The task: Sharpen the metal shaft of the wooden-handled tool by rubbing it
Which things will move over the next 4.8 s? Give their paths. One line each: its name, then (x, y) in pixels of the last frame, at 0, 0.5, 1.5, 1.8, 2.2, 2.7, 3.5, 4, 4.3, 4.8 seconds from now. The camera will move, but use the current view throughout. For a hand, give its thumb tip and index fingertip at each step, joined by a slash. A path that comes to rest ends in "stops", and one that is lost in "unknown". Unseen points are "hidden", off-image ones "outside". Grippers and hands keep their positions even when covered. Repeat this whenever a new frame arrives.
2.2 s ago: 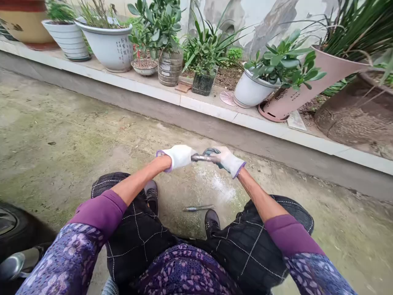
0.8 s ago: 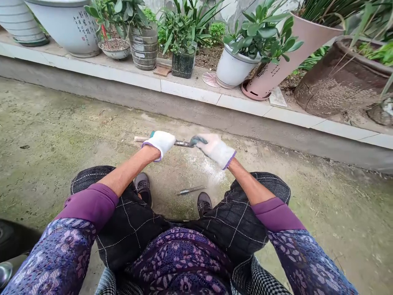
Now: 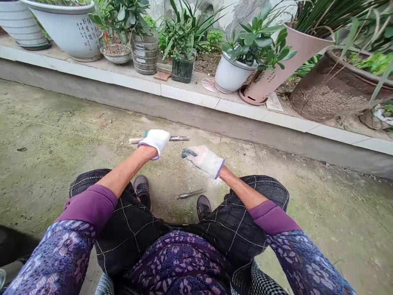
wooden-handled tool with metal shaft: (161, 139) (169, 134) (163, 143) (173, 134) (172, 144) (159, 140) (166, 142) (162, 136) (171, 149) (163, 144)
left hand: (165, 141)/(166, 143) (169, 135)/(171, 135) (164, 144)/(166, 145) (176, 138)/(175, 138) (172, 145)/(174, 146) (164, 140)/(165, 141) (169, 143)/(171, 145) (164, 136)/(166, 136) (170, 151)/(175, 151) (167, 146)/(168, 148)
right hand: (188, 153)/(185, 157) (185, 153)/(180, 156) (190, 149)/(187, 150) (190, 145)/(186, 148) (199, 138)/(194, 140) (192, 148)/(188, 150) (196, 145)/(191, 146) (183, 154)/(180, 156) (200, 141)/(194, 143) (187, 156)/(185, 158)

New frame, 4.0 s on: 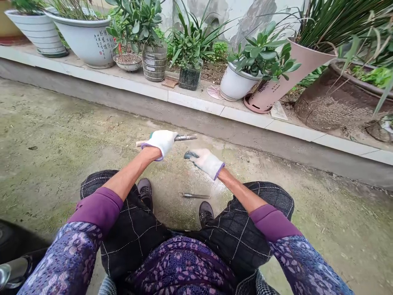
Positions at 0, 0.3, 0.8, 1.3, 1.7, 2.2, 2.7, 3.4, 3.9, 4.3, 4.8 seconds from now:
wooden-handled tool with metal shaft: (168, 140) (177, 153) (169, 147) (181, 140) (180, 155) (171, 151) (180, 140) (176, 138) (182, 146) (177, 133) (182, 149)
pointed metal bit: (194, 196) (197, 195) (194, 196) (196, 195) (194, 194) (196, 195) (197, 190) (197, 191) (198, 190) (199, 188) (194, 195)
left hand: (171, 140)/(173, 140) (176, 155)/(181, 155) (173, 150)/(174, 151) (184, 143)/(184, 143) (180, 159)/(182, 159) (177, 152)/(178, 153) (180, 142)/(179, 144) (180, 138)/(179, 140) (183, 148)/(184, 148) (176, 134)/(176, 135) (183, 149)/(185, 150)
right hand: (189, 158)/(185, 160) (205, 147)/(200, 148) (192, 160)/(190, 162) (193, 155)/(188, 157) (203, 146)/(198, 147) (190, 161)/(189, 163) (189, 155)/(184, 157) (187, 154)/(183, 157) (201, 139)/(197, 141) (185, 154)/(180, 157) (200, 144)/(194, 145)

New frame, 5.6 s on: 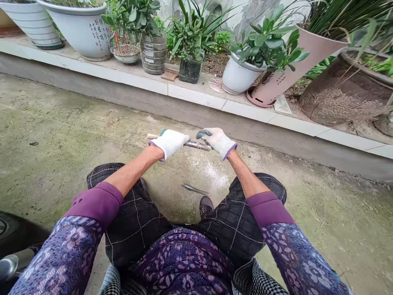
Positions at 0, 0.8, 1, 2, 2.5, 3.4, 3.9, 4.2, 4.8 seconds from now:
wooden-handled tool with metal shaft: (180, 142) (177, 146) (181, 139) (176, 137) (173, 135) (167, 136) (175, 140) (168, 135) (176, 138)
pointed metal bit: (195, 189) (198, 185) (201, 182) (193, 188) (195, 189) (196, 184) (192, 189) stops
left hand: (180, 143)/(182, 144) (178, 147)/(180, 148) (181, 141)/(182, 141) (178, 138)/(179, 139) (174, 136)/(174, 137) (169, 134)/(171, 134) (176, 141)/(180, 141) (170, 133)/(172, 134) (175, 139)/(177, 138)
right hand: (202, 137)/(198, 139) (201, 139)/(197, 140) (195, 141)/(191, 143) (192, 145)/(187, 147) (194, 148)/(192, 149) (187, 150)/(186, 152) (202, 137)/(197, 139) (190, 148)/(188, 150) (196, 139)/(192, 140)

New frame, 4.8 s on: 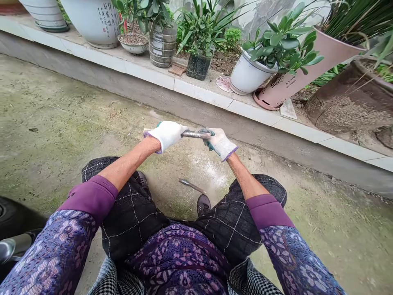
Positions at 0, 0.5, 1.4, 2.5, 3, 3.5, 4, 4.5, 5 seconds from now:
wooden-handled tool with metal shaft: (180, 134) (170, 135) (172, 133) (178, 138) (168, 135) (178, 131) (175, 137) (171, 133) (178, 137)
right hand: (200, 136)/(196, 137) (206, 137)/(201, 136) (201, 143)/(200, 142) (203, 135)/(199, 135) (194, 148)/(191, 149) (194, 140)/(191, 142) (201, 136)/(197, 137) (189, 146)/(188, 148) (201, 134)/(196, 133)

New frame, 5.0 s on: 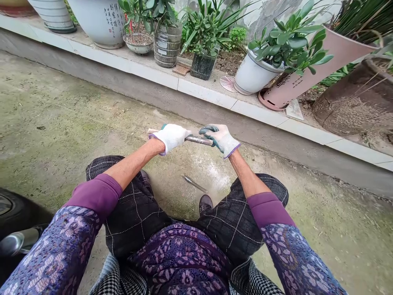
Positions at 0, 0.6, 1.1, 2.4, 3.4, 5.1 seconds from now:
wooden-handled tool with metal shaft: (182, 137) (177, 137) (177, 131) (181, 137) (185, 133) (177, 124)
left hand: (183, 138)/(185, 139) (179, 138)/(181, 139) (179, 131)/(181, 131) (182, 138)/(184, 139) (190, 144)/(191, 139) (180, 128)/(179, 130)
right hand: (204, 133)/(200, 133) (203, 132)/(199, 133) (191, 144)/(190, 146) (202, 131)/(198, 131) (193, 137)/(190, 141) (195, 142)/(193, 143)

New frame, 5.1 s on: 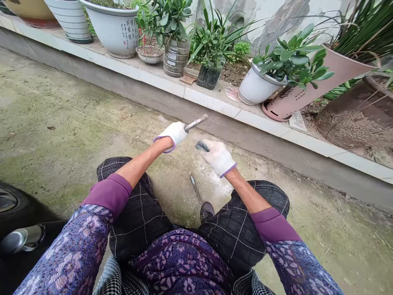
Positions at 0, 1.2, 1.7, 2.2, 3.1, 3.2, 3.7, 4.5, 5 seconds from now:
wooden-handled tool with metal shaft: (184, 129) (185, 145) (176, 141) (188, 139) (199, 120) (201, 117) (208, 124) (207, 118) (209, 120)
pointed metal bit: (196, 188) (189, 189) (188, 190) (189, 190) (189, 190) (190, 191) (190, 192) (192, 186) (199, 185)
left hand: (186, 134)/(185, 135) (185, 145)/(187, 146) (181, 141)/(182, 142) (192, 144)/(194, 143) (205, 118)/(202, 118) (203, 119)/(202, 121) (199, 130)/(198, 128) (206, 121)/(198, 124) (207, 123)/(200, 123)
right hand: (201, 148)/(198, 148) (205, 139)/(203, 140) (194, 152)/(193, 153) unknown

